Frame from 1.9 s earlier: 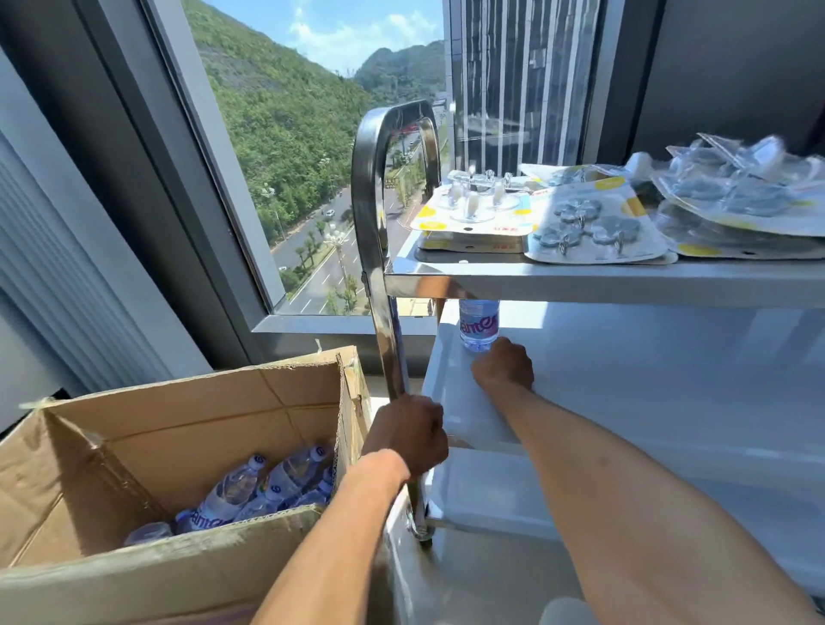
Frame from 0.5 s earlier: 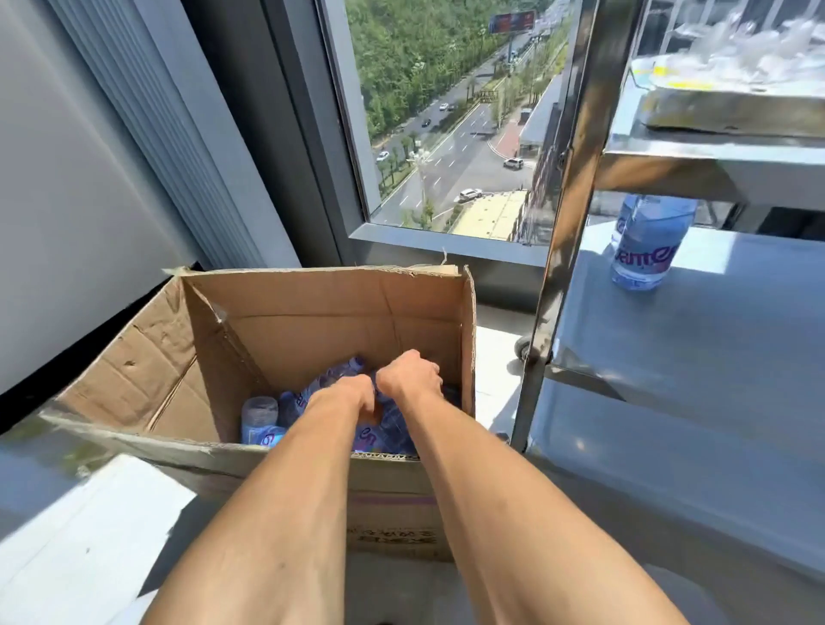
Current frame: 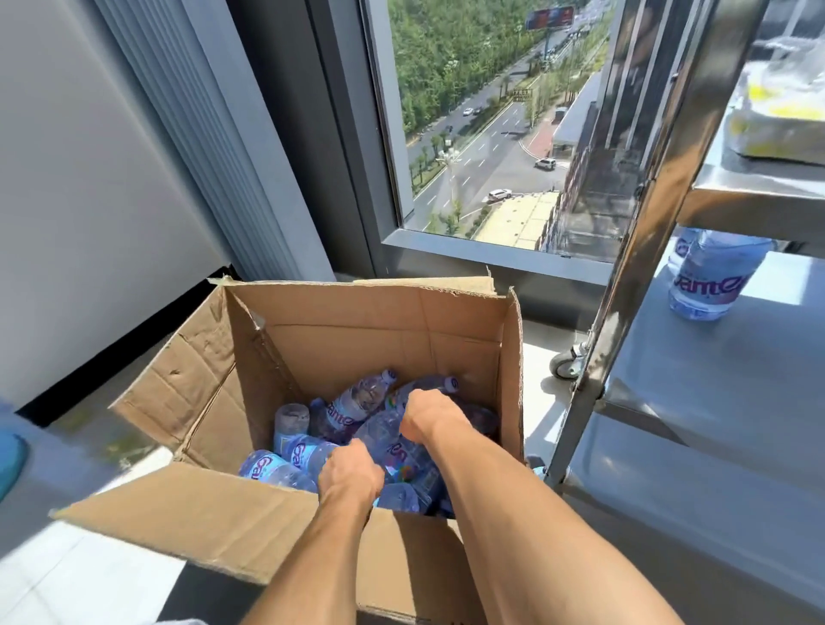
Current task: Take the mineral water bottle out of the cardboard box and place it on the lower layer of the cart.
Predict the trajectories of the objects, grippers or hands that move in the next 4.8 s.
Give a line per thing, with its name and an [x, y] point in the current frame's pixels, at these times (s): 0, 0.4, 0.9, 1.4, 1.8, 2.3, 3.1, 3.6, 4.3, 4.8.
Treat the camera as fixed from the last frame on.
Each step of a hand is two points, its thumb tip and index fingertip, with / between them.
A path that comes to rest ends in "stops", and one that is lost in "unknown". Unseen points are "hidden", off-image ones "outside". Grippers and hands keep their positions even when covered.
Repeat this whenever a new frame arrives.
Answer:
clear water bottle with colorful label: [400, 497] [400, 497] [404, 477] [414, 346] [517, 472] [648, 477] [763, 324] [728, 301] stops
left hand: [369, 463]/[356, 452] [330, 440]/[313, 443] [340, 388]/[325, 393] [384, 293]/[386, 304] [531, 418]/[514, 410] [697, 433]/[651, 421] [810, 329]/[790, 286] [742, 327]/[716, 301] [773, 266]/[743, 241] [750, 296]/[707, 252]
right hand: [414, 426]/[419, 409] [372, 496]/[379, 481] [397, 436]/[402, 430] [426, 323]/[416, 352] [487, 338]/[499, 338] [671, 336]/[647, 343] [742, 364]/[786, 336] [723, 368]/[760, 329] [766, 367]/[800, 358] [737, 362]/[774, 348]

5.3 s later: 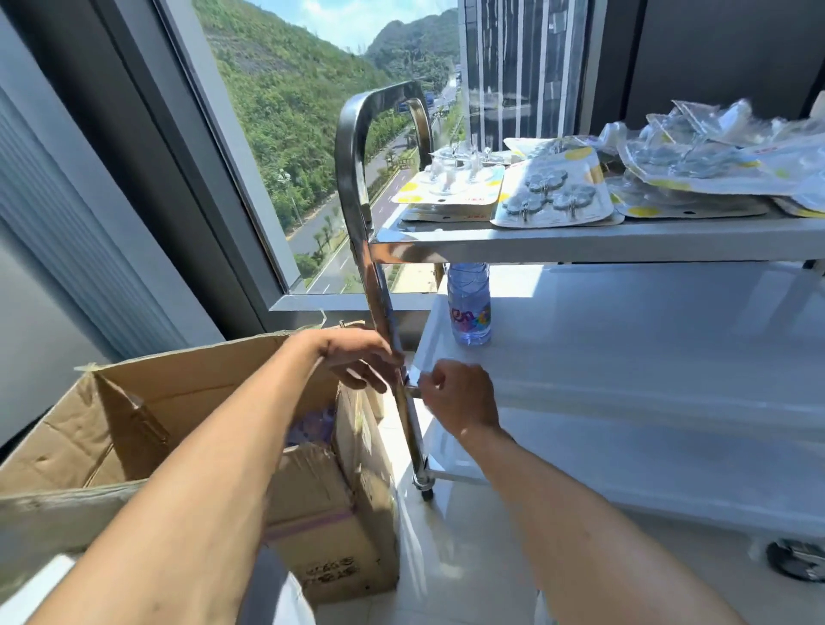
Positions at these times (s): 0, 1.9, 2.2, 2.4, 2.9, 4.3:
clear water bottle with colorful label: hidden [271, 478] [280, 460] [265, 469] [217, 426] [403, 407]
clear water bottle with colorful label: hidden [304, 430] [300, 431] [295, 433] [268, 431] [464, 411]
left hand: [397, 363]/[400, 377] [275, 458]/[270, 456] [278, 472]/[270, 461] [274, 476]/[261, 478] [211, 395]/[220, 410] [409, 348]/[411, 367]

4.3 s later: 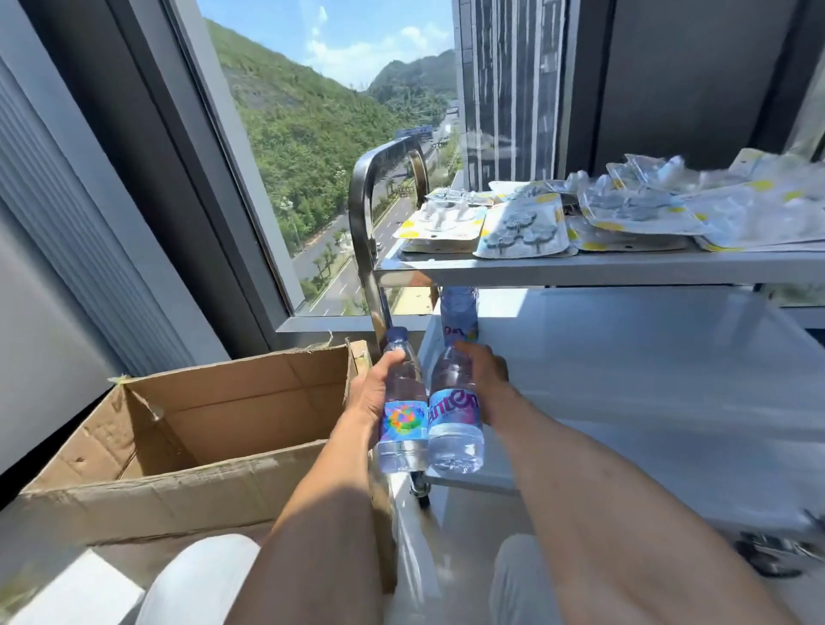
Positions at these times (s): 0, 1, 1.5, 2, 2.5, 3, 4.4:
clear water bottle with colorful label: [404, 406] [448, 334] [449, 332] [451, 329] [451, 330] [450, 328] [451, 308]
clear water bottle with colorful label: [455, 412] [492, 333] [503, 329] [490, 326] [501, 312] [498, 296] [491, 288]
left hand: [408, 356]/[411, 375] [462, 313]/[441, 307] [465, 341]/[440, 315] [467, 338]/[440, 316] [465, 336]/[441, 318] [467, 341]/[446, 329] [475, 325]/[432, 304]
right hand: [448, 351]/[447, 361] [494, 295]/[498, 287] [482, 346]/[514, 323] [484, 368]/[506, 342] [499, 344]/[521, 318] [501, 315]/[514, 299] [493, 312]/[511, 298]

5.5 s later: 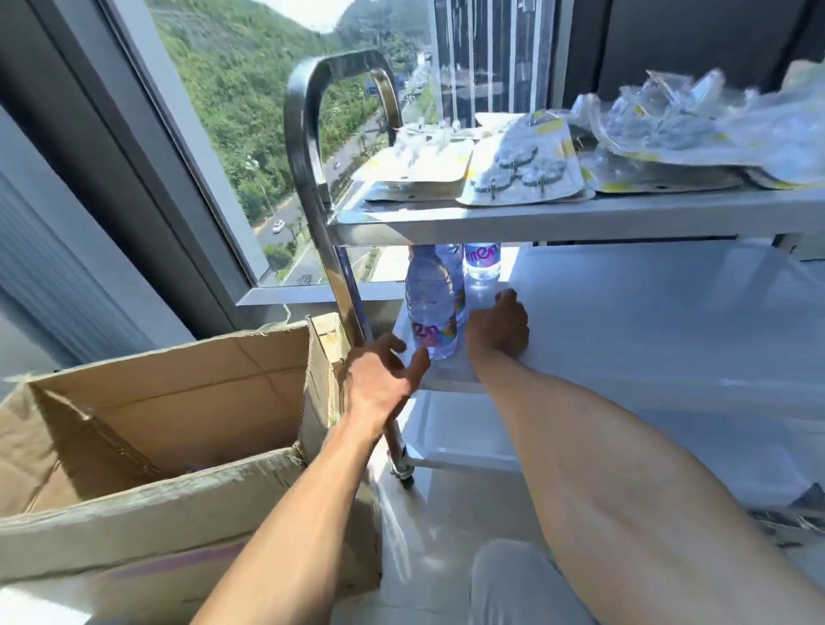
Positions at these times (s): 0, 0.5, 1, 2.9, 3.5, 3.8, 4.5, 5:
clear water bottle with colorful label: hidden hidden hidden [235, 466] [238, 439] [179, 430] [225, 405] [417, 414]
clear water bottle with colorful label: hidden hidden hidden [285, 469] [261, 467] [226, 424] [305, 393] [487, 383]
left hand: [424, 348]/[404, 347] [201, 390]/[201, 382] [111, 577]/[97, 596] [224, 463]/[219, 449] [239, 454]/[232, 458] [186, 415]/[196, 433] [226, 381]/[263, 390] [433, 396]/[430, 403]
right hand: [492, 308]/[499, 298] [298, 330]/[301, 333] [209, 436]/[219, 435] [273, 465]/[306, 469] [275, 449]/[262, 460] [234, 391]/[210, 408] [277, 342]/[286, 364] [475, 337]/[481, 357]

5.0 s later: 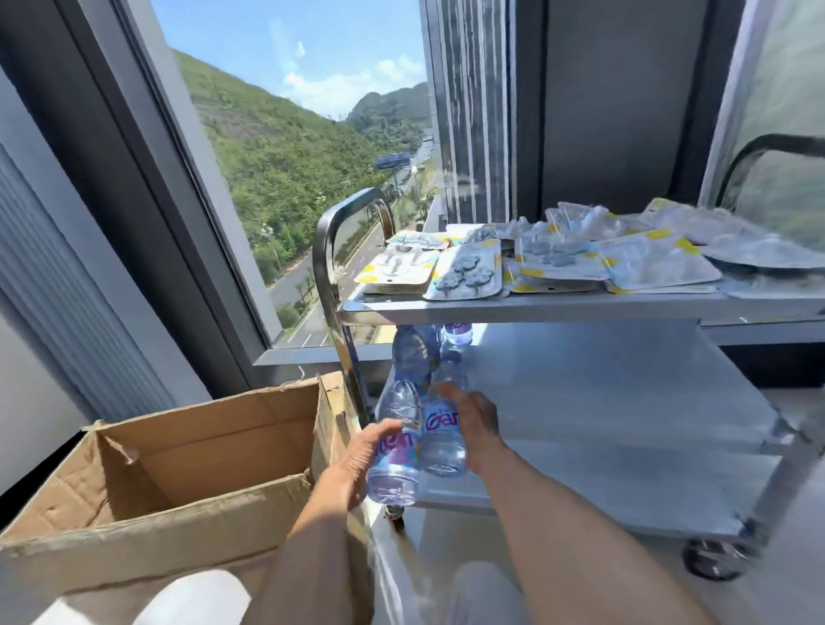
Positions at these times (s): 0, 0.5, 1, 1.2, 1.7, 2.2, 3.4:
clear water bottle with colorful label: [396, 441] [464, 368] [488, 344] [491, 338] [492, 336] [499, 327] [494, 332]
clear water bottle with colorful label: [445, 420] [514, 372] [537, 344] [537, 334] [529, 336] [533, 336] [522, 330]
left hand: [406, 427]/[408, 436] [481, 364]/[456, 346] [497, 335]/[477, 325] [502, 338]/[483, 321] [505, 341]/[479, 329] [505, 323]/[486, 323] [485, 347]/[478, 337]
right hand: [436, 388]/[443, 403] [500, 349]/[527, 352] [530, 329]/[554, 317] [524, 343]/[556, 318] [526, 354]/[546, 339] [529, 352]/[552, 338] [536, 357]/[543, 346]

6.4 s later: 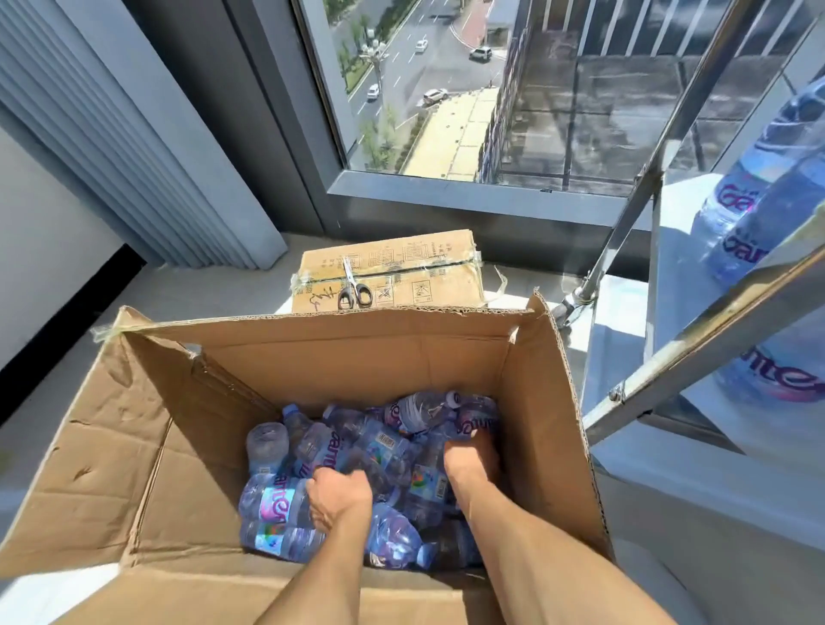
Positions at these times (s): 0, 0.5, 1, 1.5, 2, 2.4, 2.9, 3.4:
clear water bottle with colorful label: [280, 500] [280, 500] [298, 505] [296, 504] [419, 461] [414, 470] [378, 441] outside

